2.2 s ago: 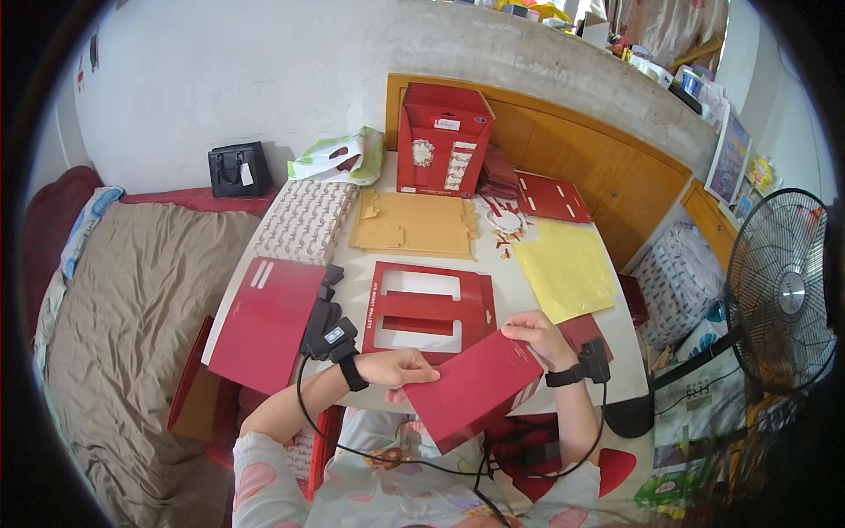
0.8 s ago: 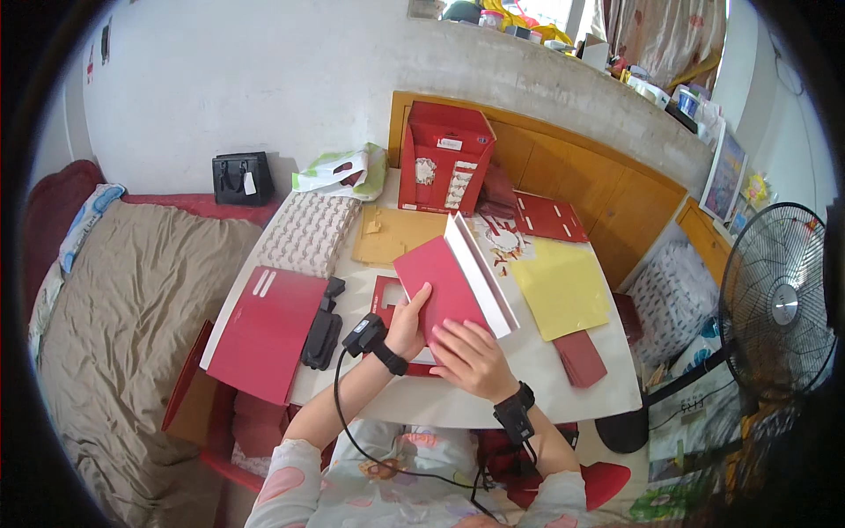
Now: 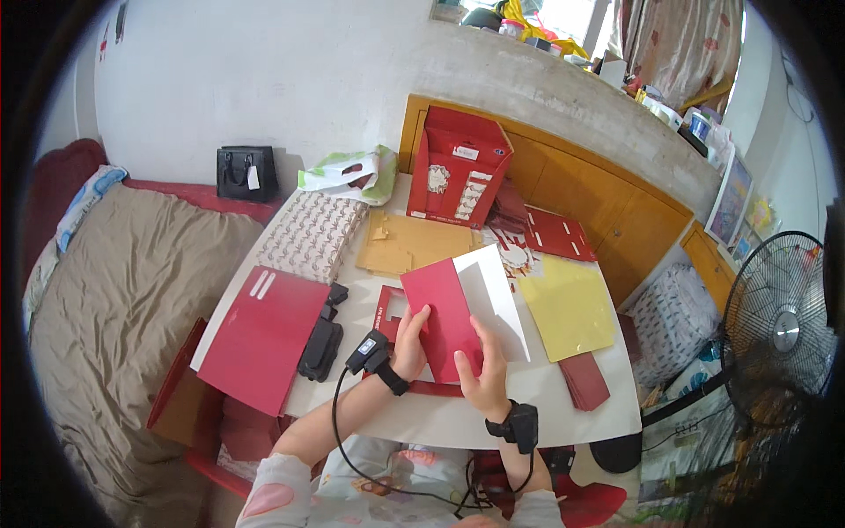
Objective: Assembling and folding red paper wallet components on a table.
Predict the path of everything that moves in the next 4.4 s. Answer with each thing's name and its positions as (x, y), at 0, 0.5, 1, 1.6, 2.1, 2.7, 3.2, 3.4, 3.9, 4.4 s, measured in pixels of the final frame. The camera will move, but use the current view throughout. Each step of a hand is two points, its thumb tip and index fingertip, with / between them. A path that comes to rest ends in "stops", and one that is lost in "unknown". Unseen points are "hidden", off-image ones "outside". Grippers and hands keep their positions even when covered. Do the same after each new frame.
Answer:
folded red cover with white lining: (452, 314) (449, 317) (453, 328) (447, 334) (478, 297) (489, 305) (452, 344) (442, 337) (430, 312) (442, 339)
dark red folded insert with slots: hidden hidden hidden (454, 305) (442, 315) (456, 315) (469, 323) (471, 327) (560, 331) (478, 338)
left hand: (425, 307)/(433, 295) (435, 317)/(410, 289) (464, 334)/(415, 289) (400, 315)/(439, 307) (402, 316)/(439, 304) (443, 358)/(433, 301) (465, 374)/(439, 303) (458, 359)/(431, 302) (406, 302)/(409, 290) (441, 327)/(454, 306)
right hand: (461, 353)/(476, 319) (467, 353)/(473, 322) (457, 350)/(464, 319) (464, 339)/(500, 309) (461, 346)/(482, 325) (450, 351)/(474, 317) (462, 346)/(492, 317) (469, 341)/(486, 329) (579, 338)/(575, 327) (485, 337)/(496, 327)

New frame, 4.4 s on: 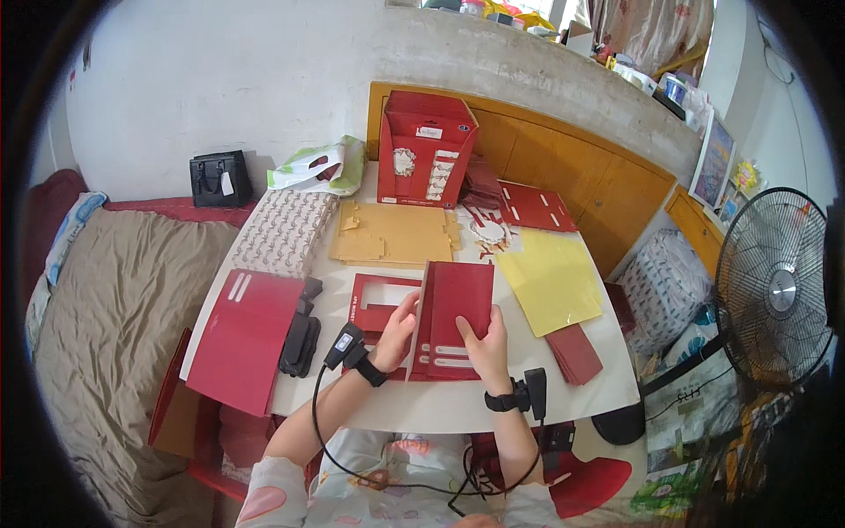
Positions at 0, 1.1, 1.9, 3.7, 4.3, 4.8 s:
folded red cover with white lining: (416, 323) (416, 315) (421, 315) (444, 310) (431, 308) (432, 307)
dark red folded insert with slots: (454, 319) (468, 318) (467, 318) (421, 308) (416, 304) (424, 307)
left hand: (411, 311)/(426, 289) (409, 295)/(419, 287) (411, 299)/(422, 293) (391, 289)/(406, 287) (385, 288)/(403, 286) (392, 290)/(409, 291)
right hand: (460, 318)/(472, 307) (477, 314)/(472, 298) (464, 321)/(466, 300) (502, 329)/(489, 296) (482, 328)/(476, 293) (467, 330)/(473, 305)

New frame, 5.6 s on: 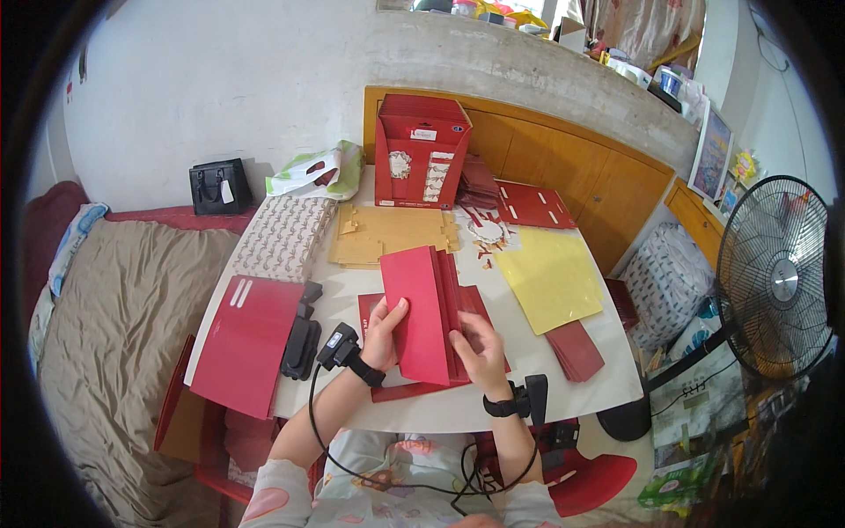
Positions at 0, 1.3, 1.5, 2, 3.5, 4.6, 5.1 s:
folded red cover with white lining: (417, 317) (438, 327) (441, 342) (455, 373) (449, 350) stops
dark red folded insert with slots: (448, 310) hidden hidden hidden (478, 356) stops
red packaging card with window cutouts: (425, 343) (425, 311) stops
left hand: (403, 300)/(412, 288) (430, 313)/(437, 307) (435, 320)/(447, 326) (460, 352)/(465, 359) (447, 332)/(459, 346) stops
right hand: (450, 336)/(447, 315) (470, 318)/(460, 306) (506, 333)/(504, 318) (491, 381)/(489, 352) (569, 365)/(575, 354) (570, 365)/(578, 359) (576, 359)/(577, 352)

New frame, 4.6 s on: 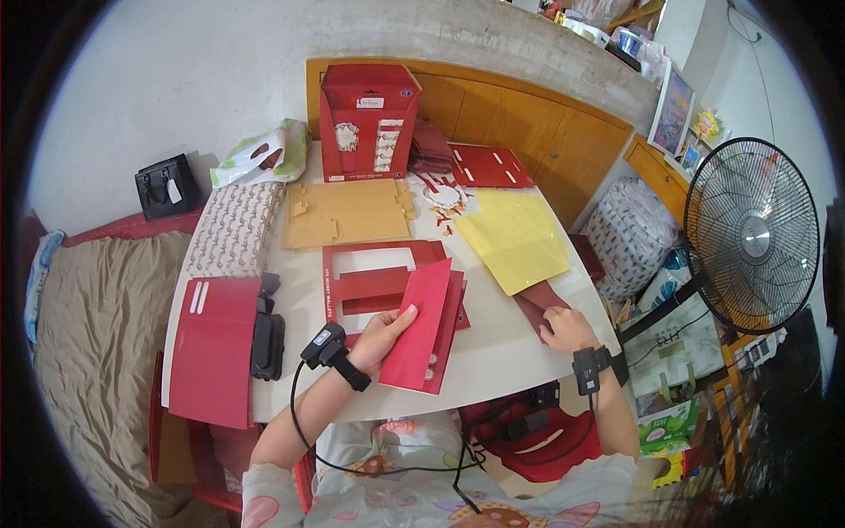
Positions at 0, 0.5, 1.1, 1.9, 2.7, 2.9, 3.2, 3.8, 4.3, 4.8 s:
folded red cover with white lining: (417, 326) (417, 324) (394, 311) (382, 307) (437, 329) (437, 336) (438, 334) (439, 334) (433, 349) (424, 339)
dark red folded insert with slots: (448, 329) (447, 327) (419, 311) (409, 303) hidden hidden hidden hidden hidden hidden
dark red rectangular liner sheet: (543, 308) (542, 305) (531, 293) (466, 300) hidden hidden hidden hidden hidden hidden
left hand: (413, 308)/(424, 319) (412, 305)/(424, 318) (383, 293)/(408, 299) (370, 289)/(392, 286) (429, 351)/(406, 306) (431, 353)/(419, 310) (441, 353)/(436, 318) (444, 359)/(443, 329) (429, 334)/(432, 327) (422, 318)/(425, 313)
right hand: (544, 327)/(551, 320) (549, 320)/(549, 313) (559, 316)/(569, 292) (489, 323)/(496, 300) (438, 353)/(457, 311) (442, 354)/(457, 317) (444, 351)/(455, 318) (450, 343)/(468, 305) (447, 334)/(445, 312) (436, 322)/(431, 303)

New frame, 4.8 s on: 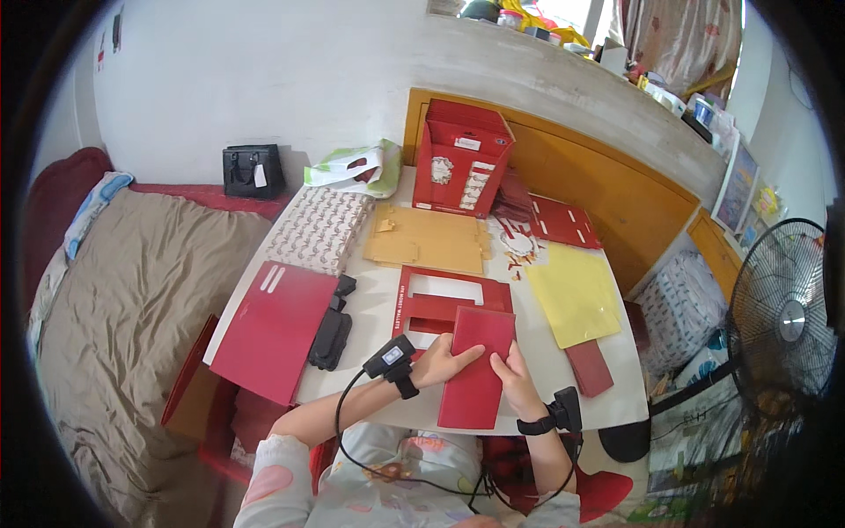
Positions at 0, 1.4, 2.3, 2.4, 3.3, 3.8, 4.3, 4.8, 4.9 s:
folded red cover with white lining: (477, 367) (422, 327) stops
left hand: (480, 348)/(483, 344) (409, 301)/(413, 297) stops
right hand: (491, 354)/(490, 337) (418, 251)/(418, 248) (419, 253)/(421, 251) stops

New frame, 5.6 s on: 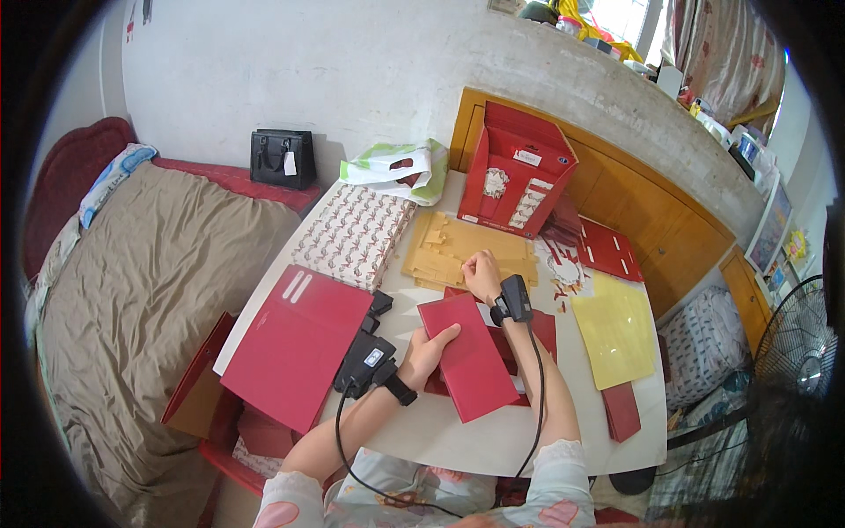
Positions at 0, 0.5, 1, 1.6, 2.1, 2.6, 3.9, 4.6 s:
right hand: (464, 265)/(469, 265) (466, 265)/(468, 269) (465, 264)/(469, 261) (465, 268)/(468, 259) (462, 266)/(466, 255) (465, 267)/(469, 265) (465, 270)/(470, 258) (486, 259)/(493, 254)

